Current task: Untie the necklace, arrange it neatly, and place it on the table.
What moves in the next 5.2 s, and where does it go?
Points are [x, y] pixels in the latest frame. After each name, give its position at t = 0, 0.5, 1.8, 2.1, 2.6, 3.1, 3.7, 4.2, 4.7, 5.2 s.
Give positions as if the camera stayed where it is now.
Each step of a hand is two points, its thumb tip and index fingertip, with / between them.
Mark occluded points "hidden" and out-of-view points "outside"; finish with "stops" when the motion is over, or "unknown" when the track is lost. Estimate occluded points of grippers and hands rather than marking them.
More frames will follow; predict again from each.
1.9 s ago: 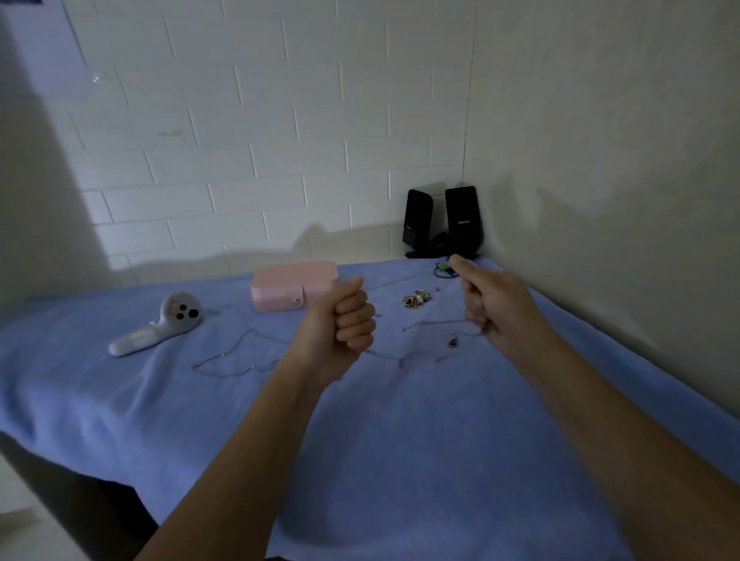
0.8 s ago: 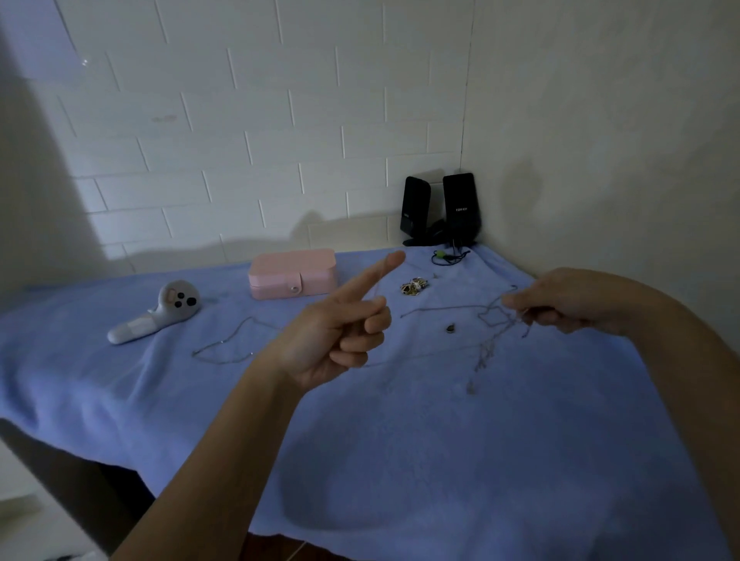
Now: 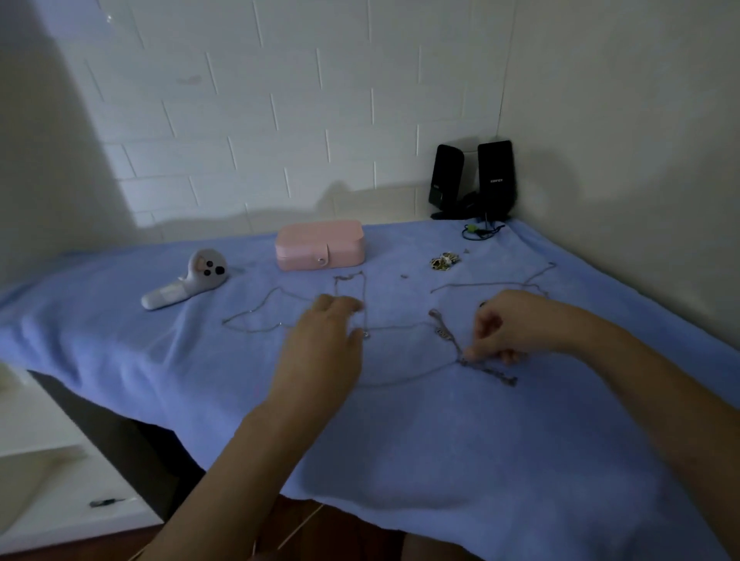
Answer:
thin chain necklace with small charms: [460, 356] [450, 341] [563, 342] [566, 348] [504, 340] [516, 338] [514, 318] [538, 332] [530, 354] [513, 338]
thin chain necklace with name pendant: [399, 379] [334, 346] [351, 361] [460, 384] [392, 375] [442, 371] [453, 352] [342, 375] [477, 370] [458, 366]
left hand: [355, 321]/[357, 296] [448, 364]/[439, 318] [444, 371]/[434, 319] [446, 369]/[426, 309] [361, 341]/[363, 320] [519, 306]/[512, 306] [484, 276]/[489, 283] [495, 280]/[502, 294] [524, 276]/[528, 286] [527, 268]/[534, 282]
right hand: [461, 356]/[480, 351] [449, 373]/[464, 373] [581, 352]/[647, 377] [577, 385]/[565, 296] [509, 362]/[497, 276] [519, 300]/[504, 252] [532, 315]/[529, 273] [555, 333]/[561, 253] [561, 332]/[571, 277] [548, 299]/[520, 285]

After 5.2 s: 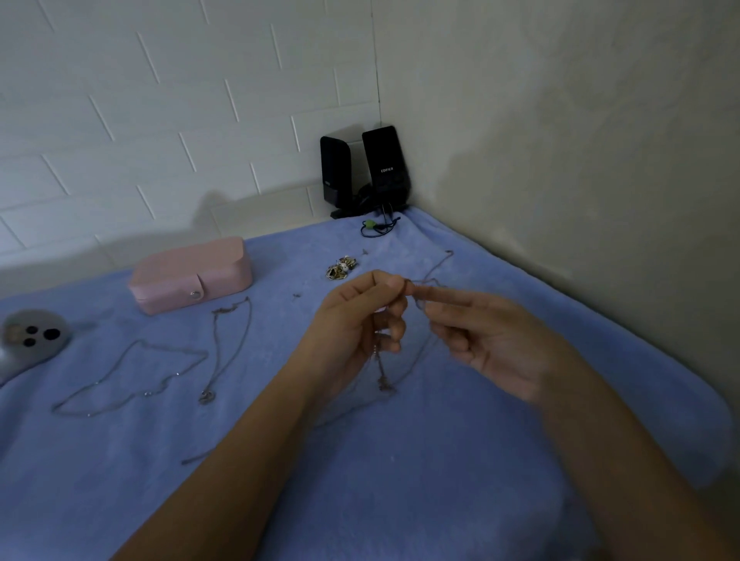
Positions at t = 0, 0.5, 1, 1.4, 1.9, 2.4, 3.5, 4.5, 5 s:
thin chain necklace with small charms: [399, 364] [423, 369] [450, 376] [462, 363] [455, 366] [461, 354] [474, 351] [454, 345] [491, 301]
thin chain necklace with name pendant: [341, 414] [339, 410] [343, 403] [344, 387] [337, 390] [353, 379] [366, 333] [354, 354] [325, 384]
left hand: [400, 281]/[411, 296] [388, 287]/[398, 305] [396, 311]/[400, 319] [381, 332]/[385, 333] [372, 318]/[382, 311] [370, 316]/[378, 310] [353, 295]/[357, 309] [348, 282]/[360, 288] [345, 280]/[357, 288]
right hand: [428, 313]/[404, 296] [488, 294]/[478, 315] [559, 262]/[523, 238] [538, 293]/[516, 268] [405, 350]/[392, 331] [412, 310]/[417, 316] [437, 283]/[434, 279] [371, 295]/[384, 301] [337, 359]/[349, 349]

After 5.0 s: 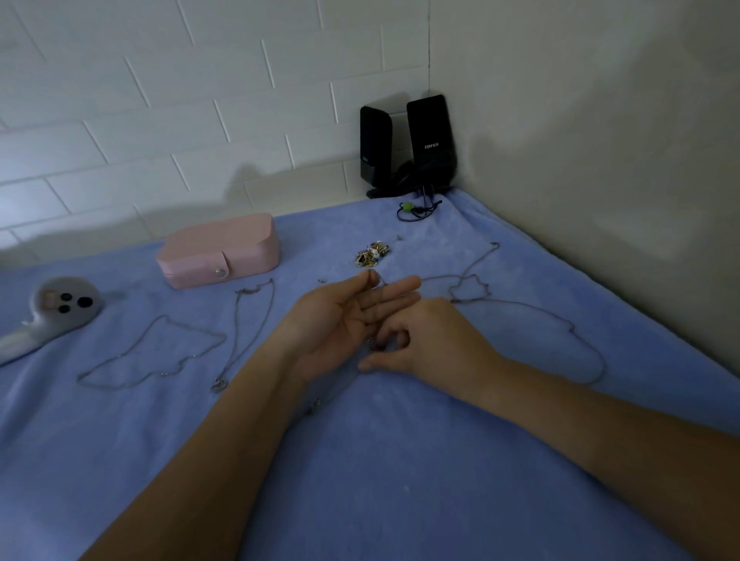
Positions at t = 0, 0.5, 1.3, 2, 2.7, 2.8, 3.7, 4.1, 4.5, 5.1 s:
thin chain necklace with small charms: [543, 313] [470, 352] [472, 351] [474, 357] [470, 369] [468, 370] [476, 362] [471, 371] stops
thin chain necklace with name pendant: [341, 387] [344, 382] [369, 376] [390, 370] [370, 412] [371, 415] [349, 417] [337, 419] [334, 425] [334, 425]
left hand: [372, 273]/[384, 285] [387, 287]/[397, 310] [376, 306]/[358, 310] [350, 423]/[338, 433] [339, 457]/[306, 494] [341, 473]/[325, 501] [327, 468]/[306, 417] [313, 495]/[294, 435] [392, 320]/[397, 305] [400, 289]/[406, 305]
right hand: [356, 361]/[371, 349] [416, 268]/[404, 287] [456, 242]/[423, 243] [445, 253]/[406, 245] [385, 286]/[360, 301] [365, 296]/[344, 311] [454, 300]/[458, 307] [429, 338]/[422, 329] [432, 320]/[432, 318] [404, 303]/[404, 296]

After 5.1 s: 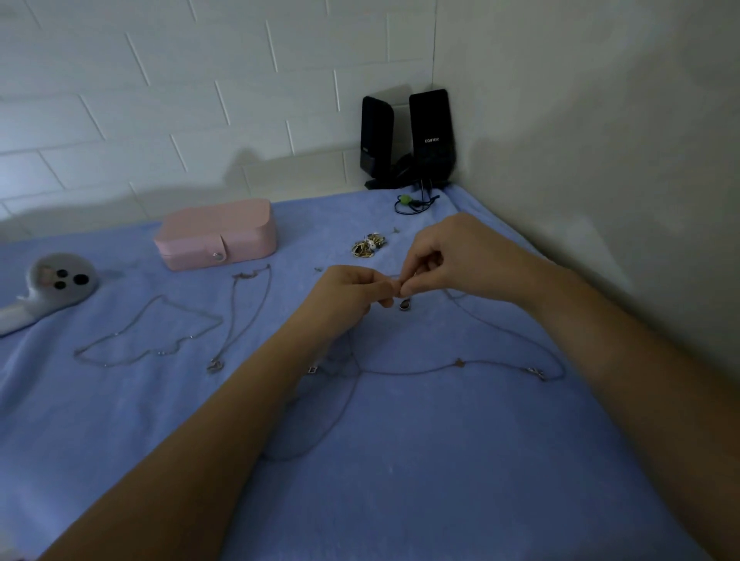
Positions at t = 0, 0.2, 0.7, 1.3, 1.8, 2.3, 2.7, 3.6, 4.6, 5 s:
thin chain necklace with small charms: [459, 363] [456, 360] [453, 360] [449, 357] [449, 359] [452, 361] [374, 360] [421, 363] [401, 370] [414, 375]
thin chain necklace with name pendant: [330, 411] [330, 411] [330, 411] [330, 411] [330, 411] [330, 411] [338, 385] [354, 358] [319, 381] [319, 388]
left hand: [395, 281]/[400, 296] [394, 275]/[386, 298] [389, 279]/[394, 281] [386, 279]/[361, 290] [379, 272]/[392, 276] [353, 263]/[361, 257] [347, 341]/[348, 334] [338, 318]/[332, 324] [317, 314]/[313, 319] [292, 299]/[301, 311]
right hand: [398, 294]/[398, 288] [394, 287]/[385, 276] [395, 280]/[388, 271] [393, 269]/[385, 261] [397, 269]/[389, 265] [424, 297]/[422, 290] [383, 366]/[395, 360] [454, 361]/[469, 367] [345, 286]/[338, 307] [357, 282]/[336, 294]

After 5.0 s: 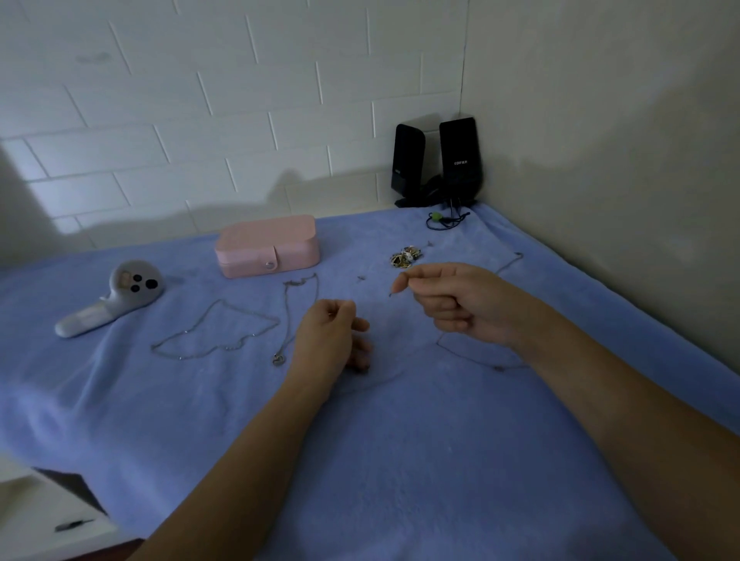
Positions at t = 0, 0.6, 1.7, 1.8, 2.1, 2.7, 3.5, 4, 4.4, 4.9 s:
thin chain necklace with small charms: [474, 360] [470, 352] [524, 367] [532, 366] [539, 347] [547, 355] stops
thin chain necklace with name pendant: [376, 379] [391, 352] [365, 367] [356, 370] [365, 365] [293, 321] [346, 377] [383, 378] stops
left hand: [347, 301]/[355, 312] [342, 304]/[340, 307] [378, 313]/[373, 333] [373, 312]/[368, 333] [342, 287]/[337, 317] [302, 221]/[279, 268] [277, 359]/[277, 378] [398, 286]/[399, 288] [455, 308]/[443, 308] [441, 304]/[435, 305]
right hand: [409, 285]/[392, 295] [369, 291]/[379, 295] [565, 389]/[585, 383] [599, 388]/[615, 381] [600, 394]/[617, 371] [427, 283]/[447, 314] [413, 322]/[407, 336] [529, 267]/[516, 262] [520, 262]/[523, 255] [499, 329]/[523, 328]

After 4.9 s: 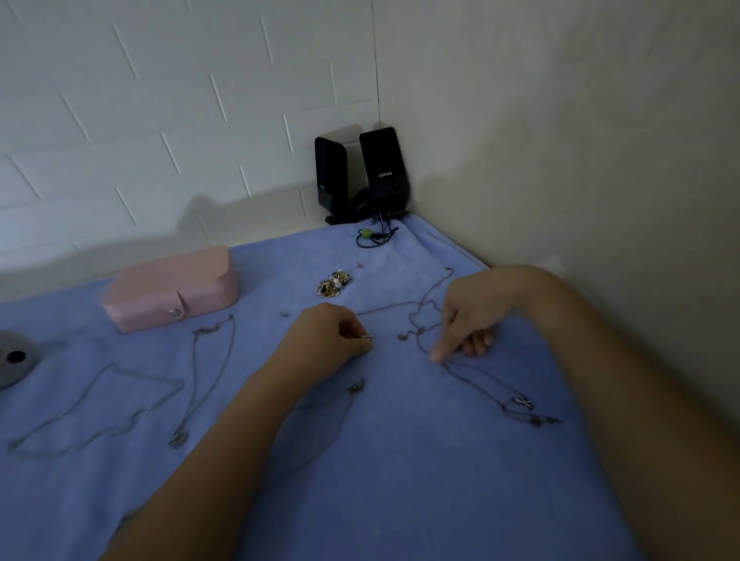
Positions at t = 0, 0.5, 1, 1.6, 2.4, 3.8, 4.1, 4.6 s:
thin chain necklace with small charms: [486, 387] [477, 385] [463, 381] [456, 393] [336, 425] [363, 413] [365, 415] [370, 414]
left hand: [370, 336]/[365, 339] [417, 332]/[409, 342] [397, 300]/[411, 317] [280, 351]/[305, 338] [101, 248]/[157, 255] [335, 302]/[355, 273] [342, 298]/[358, 286] [348, 285]/[362, 309]
right hand: [431, 360]/[456, 354] [419, 331]/[428, 337] [411, 282]/[417, 294] [394, 396]/[386, 415] [367, 316]/[372, 316] [350, 317]/[328, 296] [349, 309]/[336, 296] [360, 281]/[354, 282]

